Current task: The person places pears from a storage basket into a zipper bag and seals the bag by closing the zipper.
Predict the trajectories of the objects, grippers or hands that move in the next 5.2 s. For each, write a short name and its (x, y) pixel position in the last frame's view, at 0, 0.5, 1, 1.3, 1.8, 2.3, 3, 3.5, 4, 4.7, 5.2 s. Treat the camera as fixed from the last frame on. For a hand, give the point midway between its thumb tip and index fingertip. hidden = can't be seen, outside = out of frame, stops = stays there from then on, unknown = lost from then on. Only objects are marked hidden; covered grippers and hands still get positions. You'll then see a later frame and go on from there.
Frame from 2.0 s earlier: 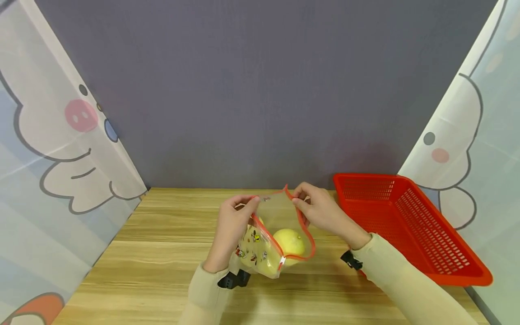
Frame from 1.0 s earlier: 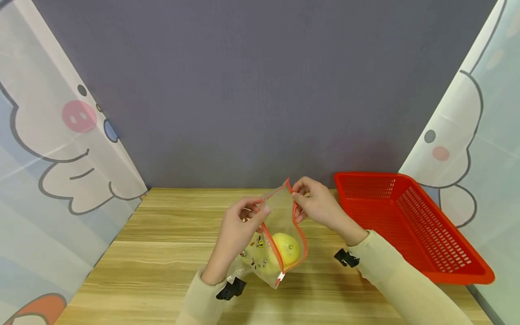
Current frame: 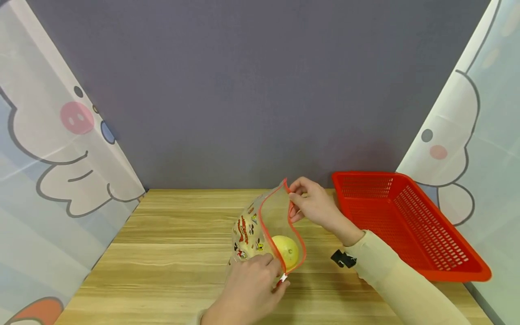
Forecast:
clear zipper bag of yellow pears: (269, 234) (268, 225) (264, 222) (261, 222) (257, 220) (254, 219) (263, 220) (273, 221) (275, 222) stops
left hand: (282, 289) (261, 255) (239, 231) (233, 222) (230, 216) (227, 210) (213, 195) (224, 191) (224, 192) (229, 194) (231, 195)
right hand: (288, 197) (293, 199) (298, 197) (301, 195) (294, 184) (291, 183) (319, 181) (330, 186) (332, 188) (316, 183) (266, 184)

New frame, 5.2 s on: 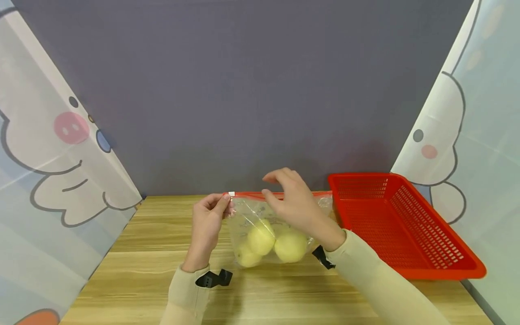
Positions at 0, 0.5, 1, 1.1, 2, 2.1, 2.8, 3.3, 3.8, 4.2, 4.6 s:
right hand: (261, 189) (235, 192) (229, 195) (229, 196) (235, 200) (235, 200) (232, 201) (237, 201) (239, 201) (243, 201) (244, 201)

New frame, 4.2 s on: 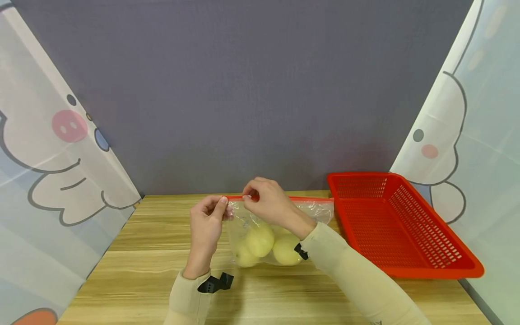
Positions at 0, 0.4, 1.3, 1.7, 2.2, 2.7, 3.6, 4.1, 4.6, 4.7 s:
right hand: (242, 201) (243, 201) (250, 202) (254, 202) (259, 203) (264, 203) (271, 204) (275, 204) stops

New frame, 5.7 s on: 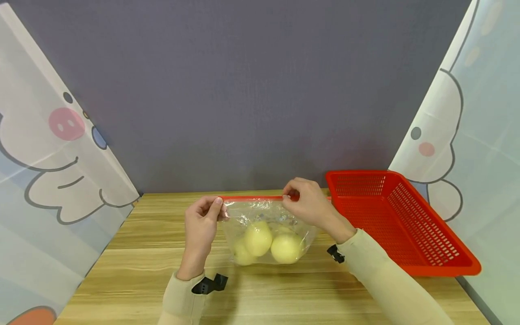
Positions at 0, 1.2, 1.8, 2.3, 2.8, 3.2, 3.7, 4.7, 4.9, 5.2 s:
right hand: (284, 201) (293, 201) (298, 202) (302, 201) (305, 201) (308, 201) (314, 201) (320, 201) (322, 201) (325, 201)

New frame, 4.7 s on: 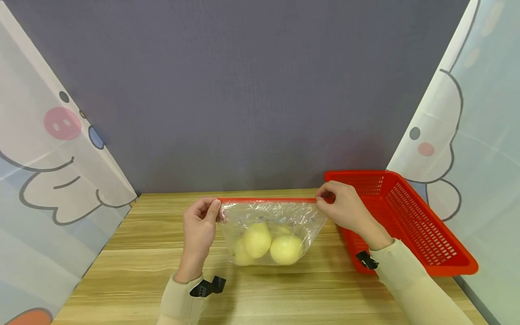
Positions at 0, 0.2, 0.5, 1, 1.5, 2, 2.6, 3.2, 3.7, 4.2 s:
clear zipper bag of yellow pears: (271, 230) (271, 230) (271, 230) (271, 231) (270, 227) (271, 206) (275, 197) (277, 231) (274, 240) (274, 244)
left hand: (218, 205) (218, 205) (218, 206) (217, 205) (218, 197) (224, 173) (232, 170) (235, 234) (251, 257) (257, 268)
right hand: (320, 201) (321, 201) (324, 201) (321, 204) (320, 203) (318, 178) (323, 180) (310, 245) (303, 265) (296, 276)

